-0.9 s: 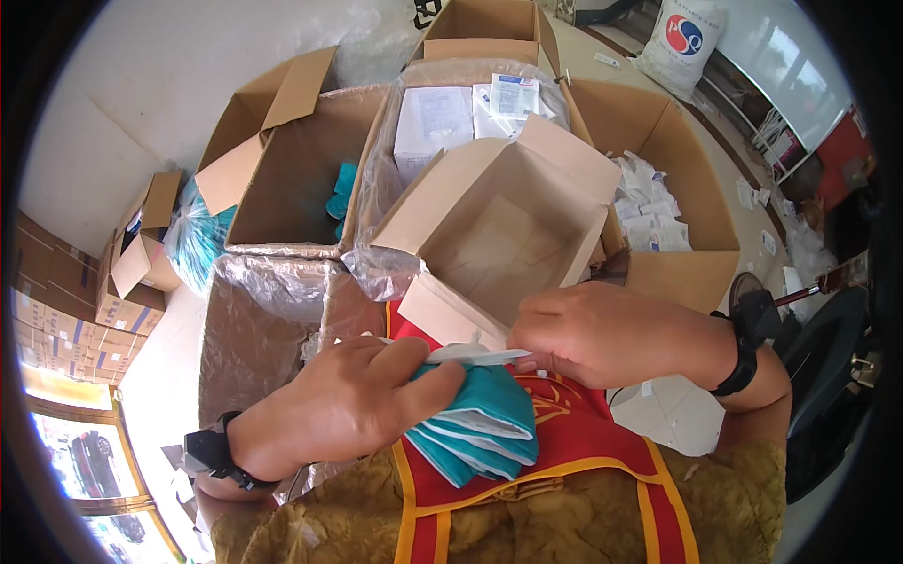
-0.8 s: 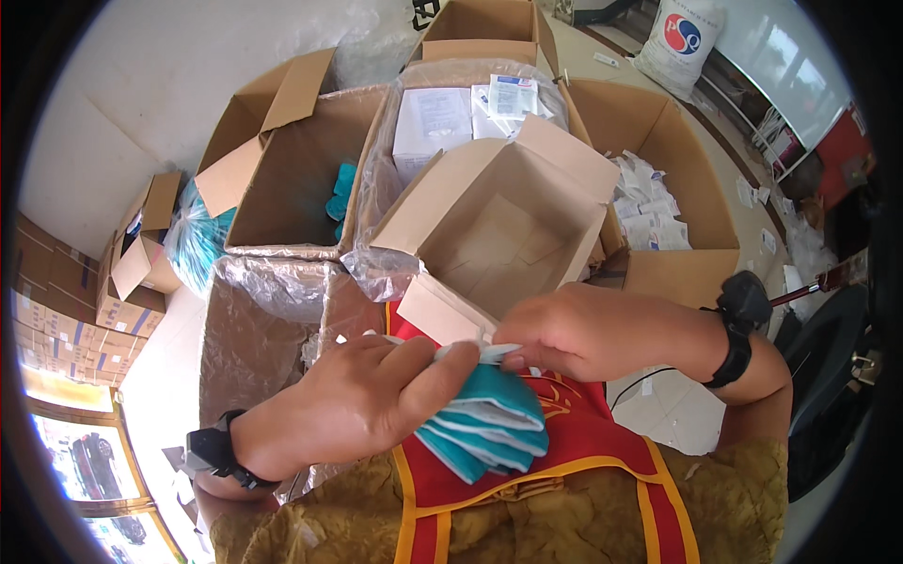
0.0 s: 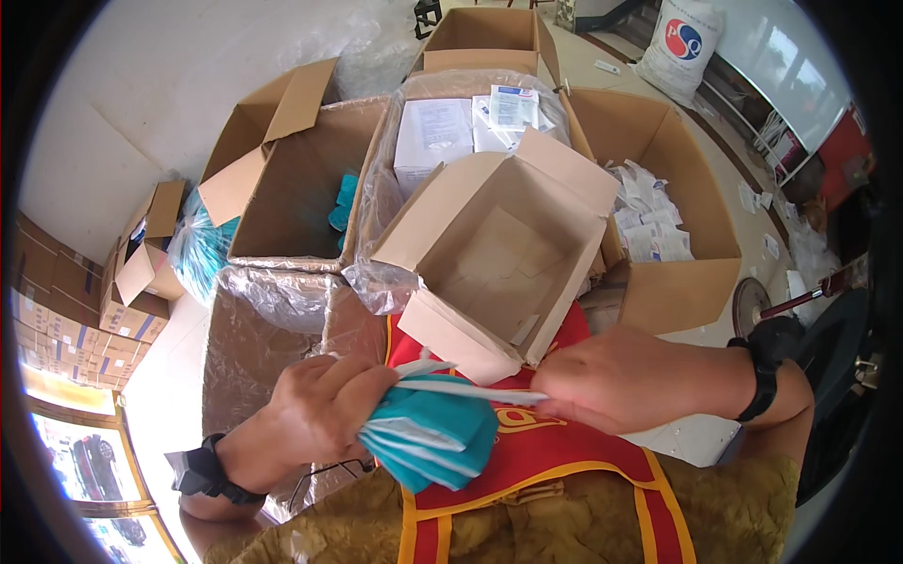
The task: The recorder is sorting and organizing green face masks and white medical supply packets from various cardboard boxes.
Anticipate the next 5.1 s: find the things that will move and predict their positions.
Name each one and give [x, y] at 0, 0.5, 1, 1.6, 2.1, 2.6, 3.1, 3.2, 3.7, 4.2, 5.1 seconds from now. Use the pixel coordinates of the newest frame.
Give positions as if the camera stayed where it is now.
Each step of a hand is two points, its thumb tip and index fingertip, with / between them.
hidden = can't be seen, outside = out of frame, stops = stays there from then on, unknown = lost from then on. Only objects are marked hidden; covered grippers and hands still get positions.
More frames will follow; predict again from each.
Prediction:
stack of green face masks: [427, 426] [394, 456] [465, 430] [384, 392] [375, 360] [417, 391] [424, 410] [425, 410] [431, 411] [431, 408] [396, 406]
left hand: [386, 416]/[392, 373] [357, 441]/[346, 409] [411, 405]/[416, 383] [354, 388]/[336, 357] [347, 360]/[342, 325] [387, 378]/[407, 359] [406, 397]/[419, 368] [408, 398]/[424, 370] [412, 398]/[426, 365] [411, 398]/[422, 363] [364, 390]/[376, 375]
right hand: [550, 411]/[565, 391] [636, 475]/[643, 453] [534, 384]/[527, 370] [599, 420]/[617, 403] [608, 336]/[599, 332] [479, 400]/[456, 352] [467, 414]/[451, 369] [464, 414]/[447, 373] [466, 365]/[462, 370] [476, 376]/[469, 362] [552, 296]/[545, 314]

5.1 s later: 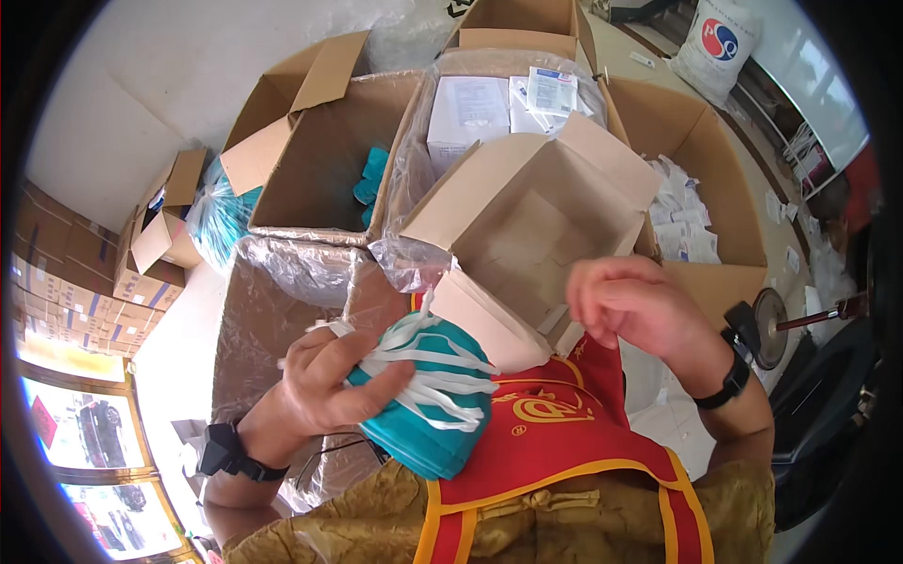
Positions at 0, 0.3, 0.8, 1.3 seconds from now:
stack of green face masks: [423, 395] [439, 411] [455, 424] [455, 415]
left hand: [389, 375]/[406, 361] [404, 391]/[434, 392] [417, 399]/[445, 402] [414, 394]/[441, 389]
right hand: [598, 289]/[587, 307] [481, 367]/[440, 322] [481, 368]/[472, 356] [487, 352]/[494, 362]

